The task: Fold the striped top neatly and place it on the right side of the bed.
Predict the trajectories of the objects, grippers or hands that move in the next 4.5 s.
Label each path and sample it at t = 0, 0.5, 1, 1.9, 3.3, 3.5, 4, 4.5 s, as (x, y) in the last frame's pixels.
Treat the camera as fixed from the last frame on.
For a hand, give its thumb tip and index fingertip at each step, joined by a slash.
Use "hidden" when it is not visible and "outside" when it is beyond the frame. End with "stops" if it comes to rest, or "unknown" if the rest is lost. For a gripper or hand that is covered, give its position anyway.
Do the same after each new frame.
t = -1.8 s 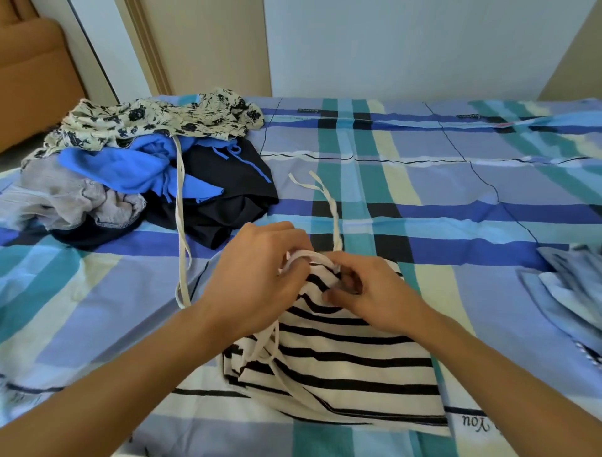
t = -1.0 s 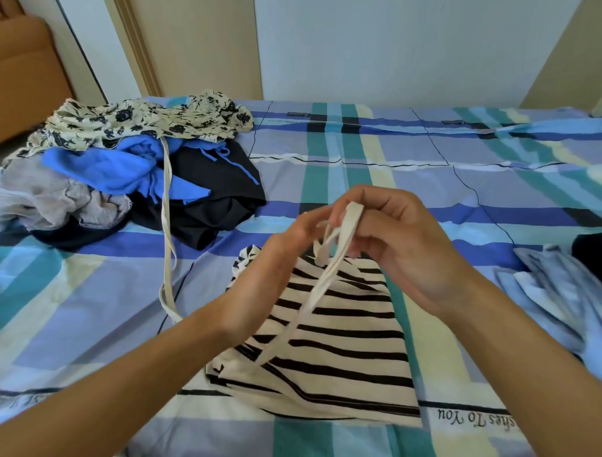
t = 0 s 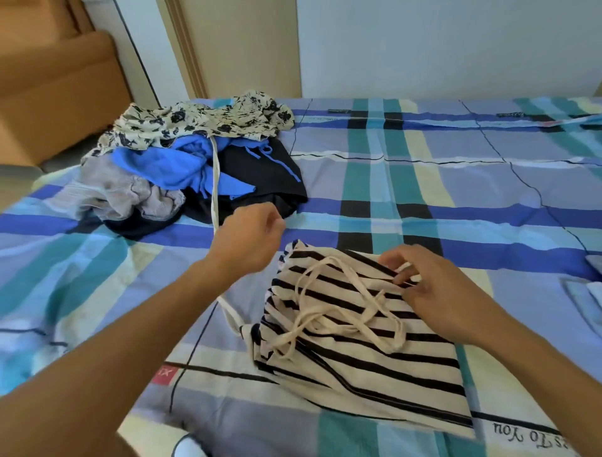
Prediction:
black and white striped top: (357, 339) (355, 337) (348, 348) (359, 338) outside outside outside outside
left hand: (281, 218)/(278, 226) (247, 224)/(249, 230) (359, 266)/(359, 264) (343, 279)/(353, 281) outside outside outside outside
right hand: (400, 290)/(376, 260) (361, 279)/(352, 250) (299, 295)/(307, 249) (407, 307)/(408, 313) outside outside outside outside

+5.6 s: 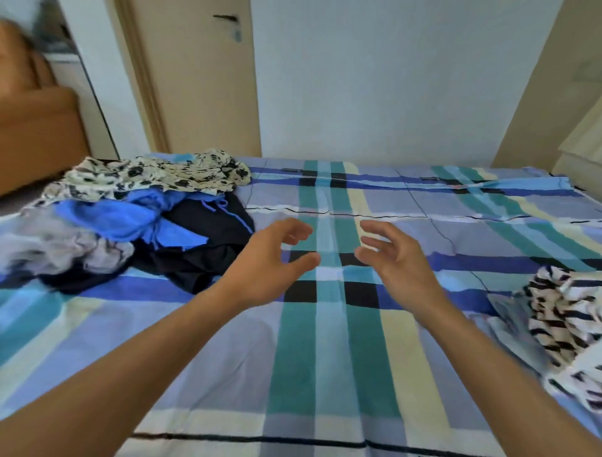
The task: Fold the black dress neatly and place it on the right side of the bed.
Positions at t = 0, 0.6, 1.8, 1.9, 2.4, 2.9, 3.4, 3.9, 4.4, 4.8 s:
black dress with beige collar and sleeves: (169, 254) (169, 254) (200, 254) (209, 257) (280, 277) (259, 329) (291, 282) (324, 288) (319, 293) (336, 300)
blue garment with straps: (132, 217) (132, 217) (132, 217) (132, 217) (132, 217) (132, 217) (132, 217) (132, 217) (132, 234) (143, 243)
left hand: (317, 256)/(312, 232) (227, 289)/(220, 272) (292, 289)/(294, 298) (289, 288)/(291, 295) (225, 298)/(218, 284) (300, 313)/(291, 294) (192, 318)/(174, 281) (210, 275)/(179, 290) (156, 270)/(124, 258) (257, 328)/(273, 272)
right hand: (356, 250)/(358, 224) (279, 300)/(277, 270) (256, 331)/(262, 295) (248, 312)/(265, 303) (368, 222)/(354, 239) (290, 323)/(284, 280) (418, 268)/(411, 244) (264, 335)/(259, 269) (362, 262)/(353, 261) (312, 288)/(310, 250)

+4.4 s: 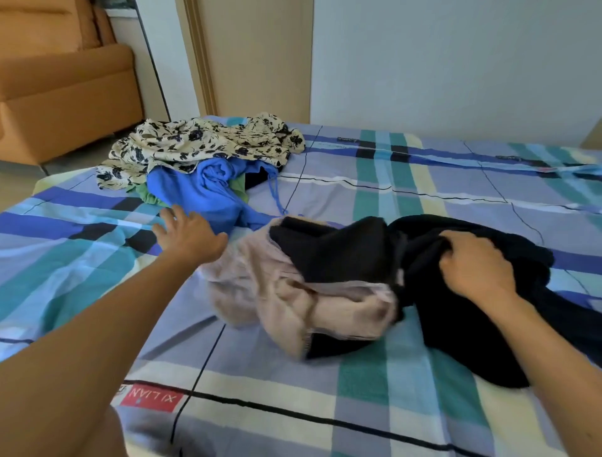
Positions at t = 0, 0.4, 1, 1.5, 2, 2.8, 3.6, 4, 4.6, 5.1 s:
black dress with beige collar and sleeves: (400, 278) (425, 289) (438, 286) (431, 300) (444, 302) (438, 308) (418, 308) (411, 311) (433, 306) (425, 277)
left hand: (223, 235)/(192, 219) (322, 305)/(342, 249) (382, 226)/(365, 227) (392, 253)/(391, 248) (412, 245)/(423, 223) (435, 321)/(426, 258) (421, 286)/(418, 230) (367, 209)/(378, 206) (397, 270)/(409, 289) (387, 273)/(381, 256)
right hand: (449, 248)/(436, 246) (400, 273)/(398, 230) (488, 262)/(466, 219) (446, 293)/(455, 247) (461, 273)/(463, 264) (455, 313)/(478, 255) (476, 262)/(460, 247) (467, 263)/(467, 253) (479, 252)/(478, 248) (477, 245)/(543, 182)

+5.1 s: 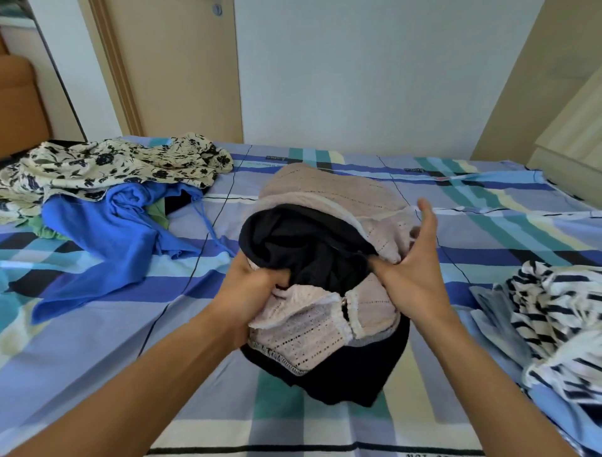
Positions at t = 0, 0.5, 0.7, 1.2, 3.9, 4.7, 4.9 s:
black dress with beige collar and sleeves: (325, 287) (326, 329) (318, 326) (299, 311) (352, 338) (333, 350) (326, 357)
left hand: (287, 289)/(278, 274) (289, 300)/(316, 248) (282, 299)/(307, 238) (251, 260)/(280, 235) (298, 251)/(293, 272) (227, 229)/(249, 218) (208, 203)/(252, 249)
right hand: (363, 254)/(406, 196) (370, 248)/(371, 256) (354, 243)/(342, 256) (336, 279)/(331, 293) (422, 218)/(408, 208) (432, 271)/(402, 257) (402, 258)/(388, 253)

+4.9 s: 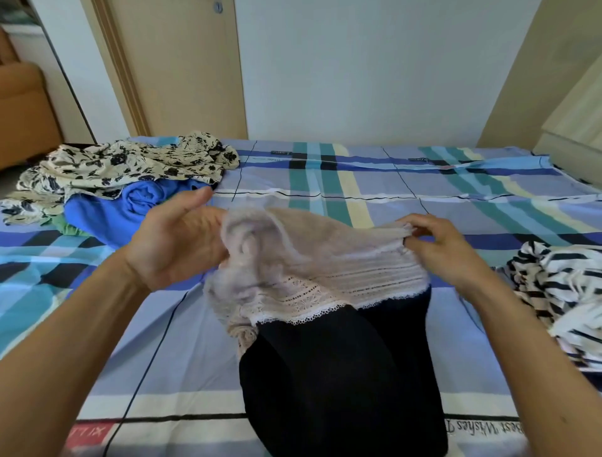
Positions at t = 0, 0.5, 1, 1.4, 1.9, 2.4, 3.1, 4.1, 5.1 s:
black dress with beige collar and sleeves: (334, 330) (321, 358) (302, 347) (304, 263) (305, 274) (303, 290) (307, 137) hidden (307, 255)
left hand: (226, 191)/(264, 233) (337, 299)/(334, 242) (301, 225)/(304, 228) (218, 180)/(228, 165) (257, 221)/(236, 243) (224, 352)/(252, 300) (235, 4)/(233, 39) unknown
right hand: (404, 241)/(390, 237) (342, 245)/(333, 209) (249, 321)/(282, 296) (395, 197)/(383, 192) (338, 239)/(348, 226) (346, 289)/(350, 255) (401, 41)/(387, 12) unknown

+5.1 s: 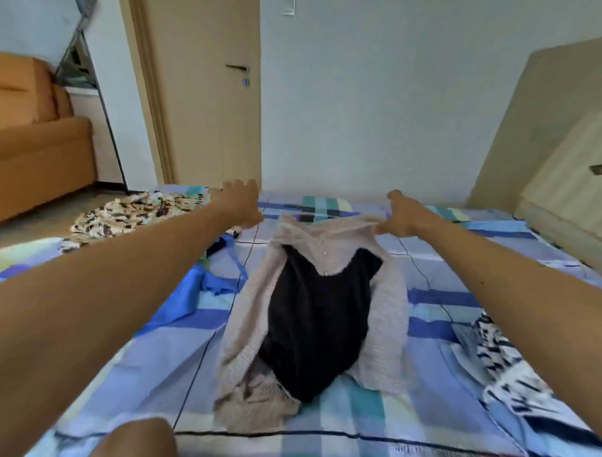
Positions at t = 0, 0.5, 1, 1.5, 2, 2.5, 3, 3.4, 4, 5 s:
black dress with beige collar and sleeves: (318, 311) (313, 330) (312, 319) (320, 312) (320, 326) (342, 328) (341, 303) (323, 331) (326, 325) (337, 339)
left hand: (268, 215)/(252, 194) (288, 344)/(285, 309) (314, 313)/(302, 280) (273, 262)/(290, 255) (297, 253)/(309, 254) (348, 340)/(311, 303) (273, 248)/(281, 236) (287, 316)/(271, 307) (304, 324)/(296, 298) (333, 346)/(322, 339)
right hand: (368, 230)/(389, 202) (303, 383)/(322, 328) (343, 305)/(335, 293) (364, 282)/(363, 281) (356, 297)/(367, 273) (371, 280)/(366, 278) (447, 272)/(415, 268) (399, 308)/(423, 293) (388, 309)/(371, 292) (369, 310)/(363, 313)

